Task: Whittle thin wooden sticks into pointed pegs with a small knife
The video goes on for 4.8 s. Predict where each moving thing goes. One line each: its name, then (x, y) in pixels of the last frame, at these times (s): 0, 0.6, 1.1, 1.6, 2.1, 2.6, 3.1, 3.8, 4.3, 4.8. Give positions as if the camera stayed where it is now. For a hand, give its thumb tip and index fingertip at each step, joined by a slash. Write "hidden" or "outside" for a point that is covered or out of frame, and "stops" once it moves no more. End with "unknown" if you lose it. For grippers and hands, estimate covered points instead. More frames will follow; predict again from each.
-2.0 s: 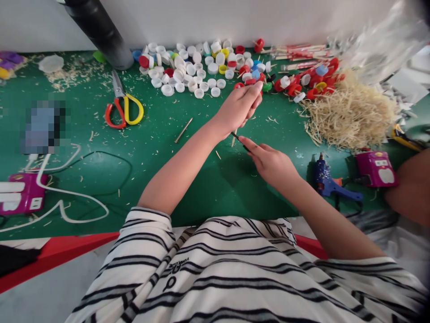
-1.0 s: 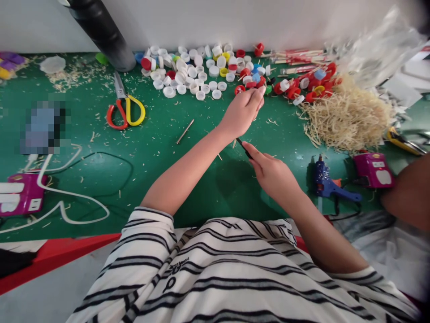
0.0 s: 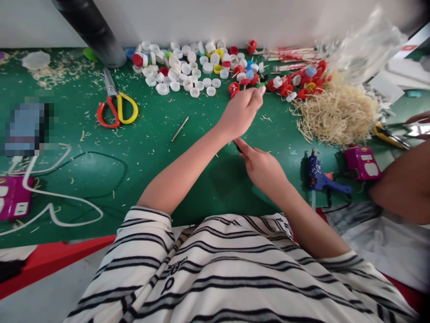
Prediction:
left hand: (272, 82)/(257, 112) (256, 81)/(250, 106) (268, 75)/(253, 109) (257, 75)/(247, 105) (254, 75)/(245, 103) (270, 79)/(253, 110) (269, 84)/(251, 108) (257, 71)/(247, 105) (259, 81)/(249, 108) (258, 76)/(247, 108)
right hand: (245, 157)/(236, 141) (249, 157)/(238, 140) (249, 162)/(240, 144) (246, 157)/(236, 138) (249, 167)/(238, 149) (249, 160)/(237, 141) (249, 163)/(239, 143) (245, 159)/(236, 141) (250, 166)/(241, 148) (248, 154)/(238, 137)

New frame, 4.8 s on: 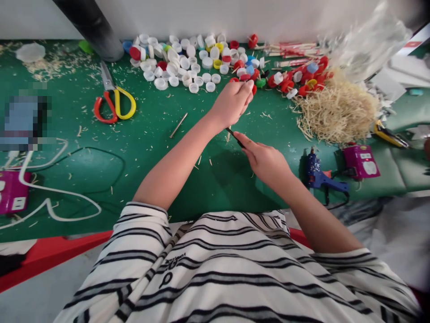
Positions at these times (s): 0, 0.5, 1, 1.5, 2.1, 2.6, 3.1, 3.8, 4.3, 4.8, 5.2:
black and red utility knife: (239, 141) (244, 152) (245, 150) (243, 145) (240, 146) stops
left hand: (258, 70)/(247, 104) (257, 69)/(246, 102) (264, 67)/(251, 106) (271, 71)/(254, 104) (266, 75)/(253, 106) (264, 73)/(251, 103) unknown
right hand: (248, 151)/(237, 134) (252, 162)/(242, 147) (253, 158)/(243, 143) (252, 153)/(243, 139) (248, 153)/(238, 137) (249, 158)/(239, 141) (245, 155)/(236, 137) (248, 159)/(239, 143) (246, 155)/(238, 138) (247, 157)/(240, 140) (247, 159)/(240, 142)

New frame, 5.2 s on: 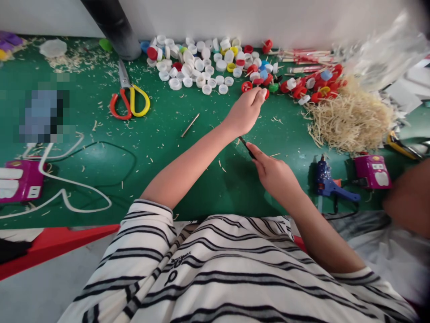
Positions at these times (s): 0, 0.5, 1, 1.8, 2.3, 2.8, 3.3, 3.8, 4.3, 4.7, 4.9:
left hand: (267, 86)/(263, 104) (264, 86)/(255, 107) (273, 79)/(261, 108) (269, 72)/(265, 105) (270, 81)/(265, 108) (265, 71)/(255, 104) (261, 93)/(259, 100) (256, 85)/(252, 100) (262, 88)/(257, 101) (272, 90)/(272, 101) (267, 89)/(269, 100)
right hand: (256, 162)/(249, 145) (253, 158)/(245, 141) (258, 166)/(249, 150) (256, 157)/(247, 142) (256, 157)/(246, 140) (261, 170)/(251, 154) (257, 156)/(248, 141) (255, 151)/(245, 135) (257, 158)/(248, 142) (258, 155)/(248, 139) (256, 153)/(246, 136)

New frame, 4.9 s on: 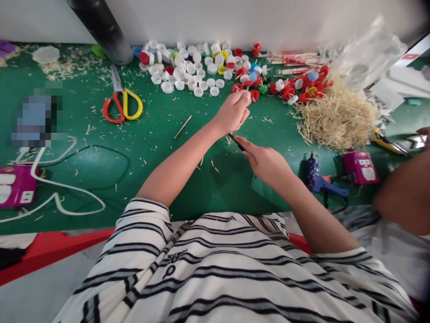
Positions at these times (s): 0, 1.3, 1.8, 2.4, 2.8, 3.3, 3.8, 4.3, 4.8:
black and red utility knife: (239, 144) (238, 146) (240, 149) (239, 148) (241, 156) (238, 148) (240, 152) (239, 155) (247, 161)
left hand: (253, 91)/(256, 101) (252, 95)/(245, 103) (251, 94)/(250, 102) (250, 95)/(245, 101) (249, 93)/(245, 101) (249, 100)/(248, 102) (253, 96)/(253, 104) (255, 113)/(252, 118) (253, 96)/(246, 108)
right hand: (247, 152)/(237, 137) (246, 156)/(237, 140) (247, 158)/(240, 142) (247, 157)/(238, 141) (250, 165)/(240, 149) (246, 156)/(236, 141) (247, 162)/(239, 145) (242, 156)/(234, 145) (255, 170)/(246, 155)

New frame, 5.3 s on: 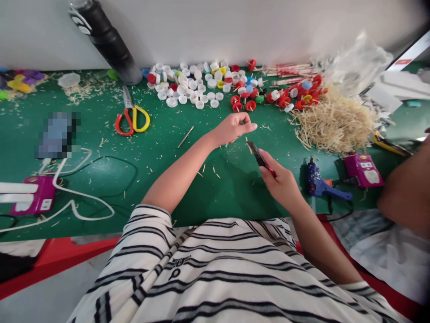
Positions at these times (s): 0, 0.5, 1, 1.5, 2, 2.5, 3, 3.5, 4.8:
black and red utility knife: (259, 158) (265, 155) (264, 155) (264, 156) (262, 156) (258, 158) (246, 159) (242, 149) (240, 153)
thin wooden stick: (243, 125) (253, 139) (251, 135) (251, 133) (238, 130) (234, 134) (232, 140) (230, 145) (231, 147)
left hand: (261, 125)/(245, 128) (259, 146)/(254, 148) (257, 141)/(255, 142) (255, 135)/(252, 137) (248, 116)/(254, 116) (242, 115)/(251, 116) (246, 107)/(246, 115) (254, 98)/(244, 127) (258, 102)/(253, 123)
right hand: (262, 169)/(260, 152) (265, 167)/(268, 148) (264, 168)/(267, 149) (264, 168)/(268, 149) (263, 169)/(264, 150) (260, 169)/(258, 150) (253, 167)/(244, 152) (249, 160)/(239, 146) (247, 162)/(239, 146)

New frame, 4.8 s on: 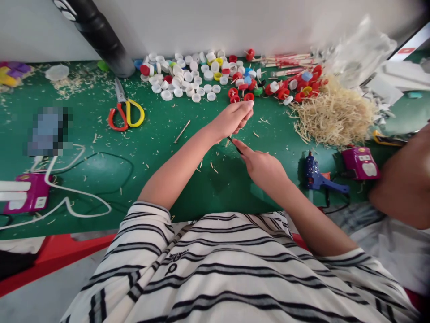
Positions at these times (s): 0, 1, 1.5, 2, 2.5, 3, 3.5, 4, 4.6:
left hand: (255, 93)/(250, 116) (253, 95)/(248, 118) (249, 93)/(244, 116) (251, 96)/(243, 117) (239, 86)/(242, 111) (250, 94)/(246, 117) (251, 101)/(247, 120) (250, 100)/(244, 118) (250, 100)/(242, 117)
right hand: (245, 157)/(236, 141) (242, 160)/(236, 143) (241, 155)/(234, 138) (242, 160)/(236, 143) (240, 157)/(233, 142) (242, 159)/(234, 144) (243, 160)/(234, 146) (244, 165)/(237, 149) (242, 160)/(234, 144)

